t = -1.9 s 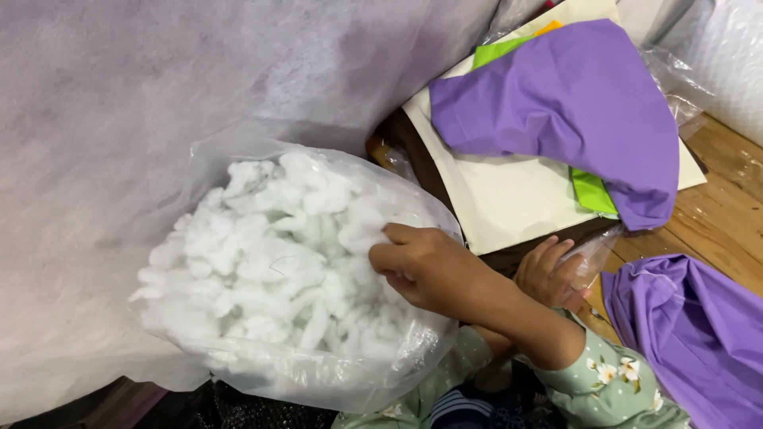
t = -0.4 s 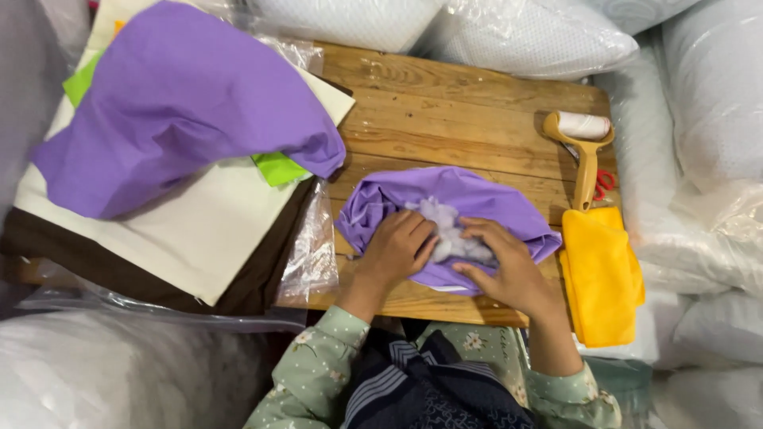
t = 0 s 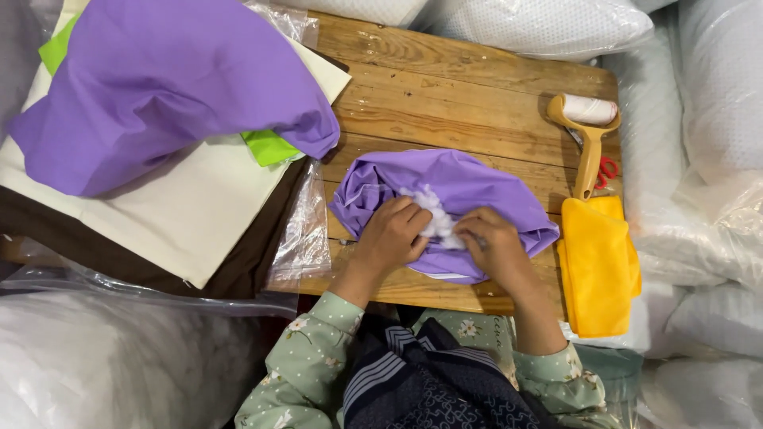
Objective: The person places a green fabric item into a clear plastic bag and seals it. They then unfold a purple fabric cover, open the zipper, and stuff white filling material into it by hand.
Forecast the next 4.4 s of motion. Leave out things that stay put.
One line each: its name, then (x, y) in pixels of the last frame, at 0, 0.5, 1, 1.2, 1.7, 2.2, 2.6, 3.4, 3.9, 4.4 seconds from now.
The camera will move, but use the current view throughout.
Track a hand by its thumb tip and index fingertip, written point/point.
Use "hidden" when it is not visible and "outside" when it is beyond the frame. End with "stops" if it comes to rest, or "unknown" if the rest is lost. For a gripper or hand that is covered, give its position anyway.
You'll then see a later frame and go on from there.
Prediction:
purple zippered fabric cover: (444, 212) (441, 182) (441, 179) (443, 177) (442, 178) (442, 175) (447, 167) (447, 173) (461, 173) (458, 171)
clump of white stuffing: (436, 219) (449, 195) (451, 196) (462, 189) (459, 190) (451, 191) (460, 177) (457, 176) (462, 176) (467, 180)
left hand: (425, 232)/(428, 222) (432, 177)/(434, 179) (436, 201)/(442, 187) (449, 204)/(458, 177) (431, 184)/(456, 157) (438, 177)/(449, 172) (446, 164)/(453, 158) (447, 190)/(452, 160) (447, 167)/(442, 159) (446, 156)/(446, 150)
right hand: (460, 236)/(452, 232) (468, 174)/(452, 159) (465, 195)/(463, 189) (477, 178)/(475, 174) (471, 187)/(468, 178) (467, 179)/(469, 178) (464, 181)/(478, 156) (458, 191)/(470, 157) (481, 190)/(501, 148) (509, 174)/(506, 170)

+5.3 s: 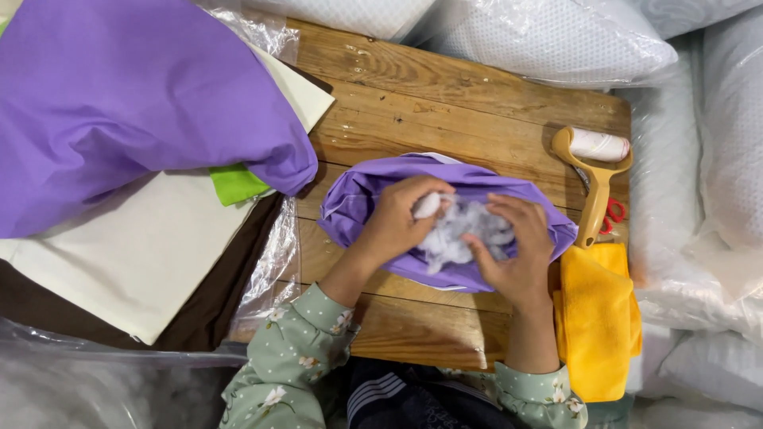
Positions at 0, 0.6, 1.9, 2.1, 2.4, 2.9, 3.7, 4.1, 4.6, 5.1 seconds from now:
purple zippered fabric cover: (446, 220) (454, 216) (451, 214) (456, 213) (449, 215) (448, 230) (428, 234) stops
clump of white stuffing: (459, 229) (478, 216) (457, 214) (470, 209) (469, 212) (454, 223) (382, 310) stops
left hand: (442, 200)/(453, 186) (451, 235)/(447, 200) (437, 233)/(435, 224) (438, 240)/(439, 222) (442, 235)/(451, 225) (431, 255)/(444, 199) outside outside outside outside
right hand: (466, 233)/(485, 211) (504, 206)/(508, 203) (459, 229)/(469, 211) (489, 212)/(499, 195) (459, 266)/(452, 249) (431, 266)/(438, 224) outside outside outside outside

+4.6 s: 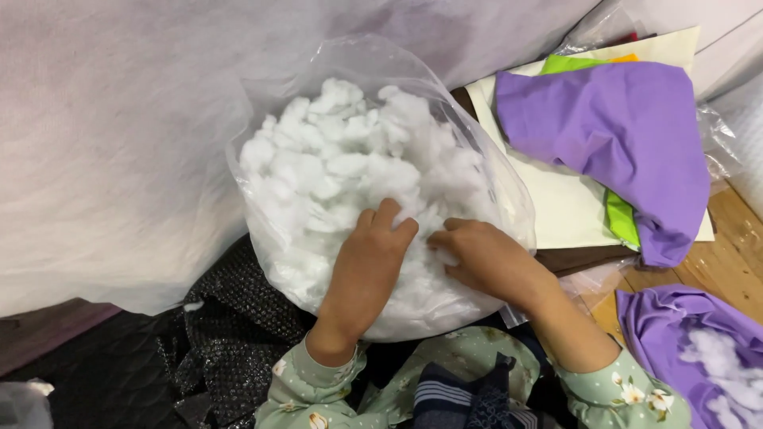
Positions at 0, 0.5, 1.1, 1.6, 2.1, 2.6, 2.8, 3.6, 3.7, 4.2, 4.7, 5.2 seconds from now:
clump of white stuffing: (427, 238) (457, 239) (512, 244) (723, 327) outside (747, 368) (747, 370) (729, 378) (737, 379) (754, 375) (740, 373) (724, 374)
left hand: (403, 241)/(400, 239) (430, 265)/(434, 223) (440, 263)/(433, 269) (731, 353)/(711, 362) outside outside (755, 377)/outside (734, 378)/(753, 371) (740, 386)/(753, 383) outside/(753, 371) (739, 362)/(744, 359) (721, 368)/(732, 366)
right hand: (455, 267)/(432, 246) (496, 242)/(476, 233) (600, 247)/(585, 220) outside outside (751, 384)/outside outside (757, 403)/outside outside outside outside outside

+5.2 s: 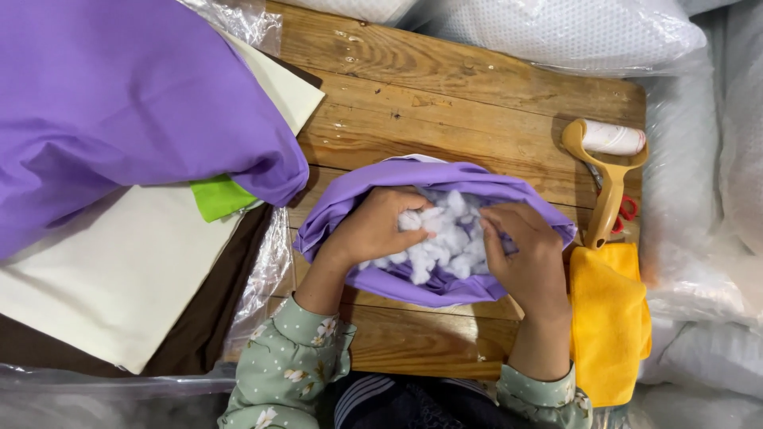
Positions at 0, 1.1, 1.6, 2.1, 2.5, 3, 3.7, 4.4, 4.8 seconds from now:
clump of white stuffing: (434, 236) (440, 234) (437, 228) (430, 241) (423, 231) (417, 227) (443, 237) (437, 235) (421, 243)
left hand: (427, 235)/(435, 219) (443, 235)/(449, 225) (430, 222)/(435, 219) (443, 246)/(448, 240) (423, 224)/(425, 224) (434, 227)/(436, 206) (450, 261)/(447, 220) (417, 250)/(419, 234) (412, 244)/(416, 205)
right hand: (484, 219)/(477, 213) (485, 222)/(489, 211) (527, 208)/(524, 203) (450, 245)/(448, 210) (509, 216)/(504, 223) (458, 234)/(453, 227) (466, 233)/(467, 224) (525, 214)/(529, 210) (470, 225)/(477, 215)

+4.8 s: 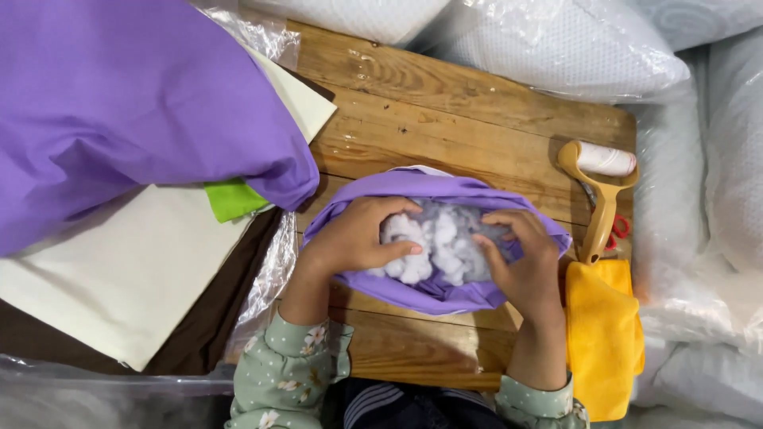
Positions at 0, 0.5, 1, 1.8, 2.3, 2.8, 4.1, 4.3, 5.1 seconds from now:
clump of white stuffing: (427, 244) (424, 236) (410, 212) (461, 237) (455, 231) (431, 239) (439, 236) (454, 234) (460, 229)
left hand: (419, 244)/(423, 207) (417, 224)/(432, 209) (421, 188)/(428, 184) (463, 252)/(464, 219) (435, 216)/(437, 209) (434, 242)/(449, 212) (444, 199)/(459, 184) (457, 215)/(480, 189) (426, 216)/(438, 216)
right hand: (474, 229)/(482, 219) (465, 239)/(468, 219) (427, 259)/(430, 251) (466, 234)/(475, 223) (499, 220)/(509, 219) (448, 234)/(445, 229) (458, 239)/(462, 213) (445, 240)/(459, 206) (557, 210)/(553, 211)

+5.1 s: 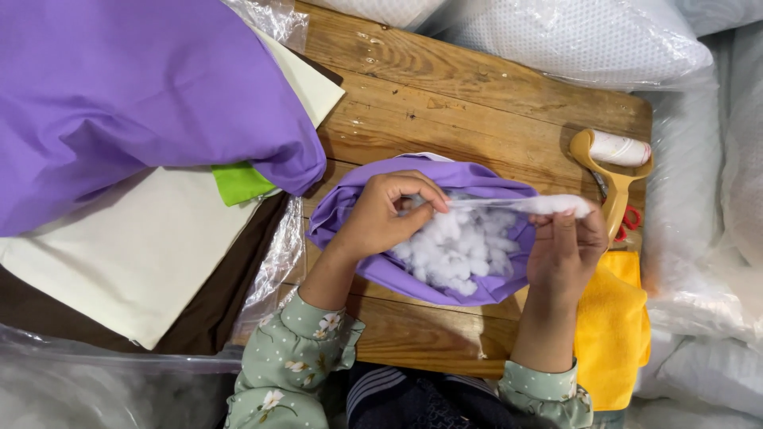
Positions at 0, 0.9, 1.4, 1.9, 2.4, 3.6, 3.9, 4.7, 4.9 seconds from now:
clump of white stuffing: (467, 224) (450, 224) (447, 232) (453, 245) (444, 232) (440, 247) (438, 230) (442, 233) (449, 231)
left hand: (434, 210)/(445, 210) (446, 211)/(443, 197) (400, 233)/(386, 220) (433, 246)/(465, 201) (412, 226)/(402, 222) (418, 255)/(428, 225) (416, 226)/(433, 214) (417, 262)/(430, 212) (429, 249)/(449, 210)
right hand: (566, 207)/(561, 207) (494, 227)/(496, 204) (512, 211)/(517, 207) (441, 265)/(468, 245) (409, 278)/(408, 258) (453, 245)/(449, 236) (426, 274)/(424, 271) (465, 242)/(472, 209) (463, 253)/(461, 241)

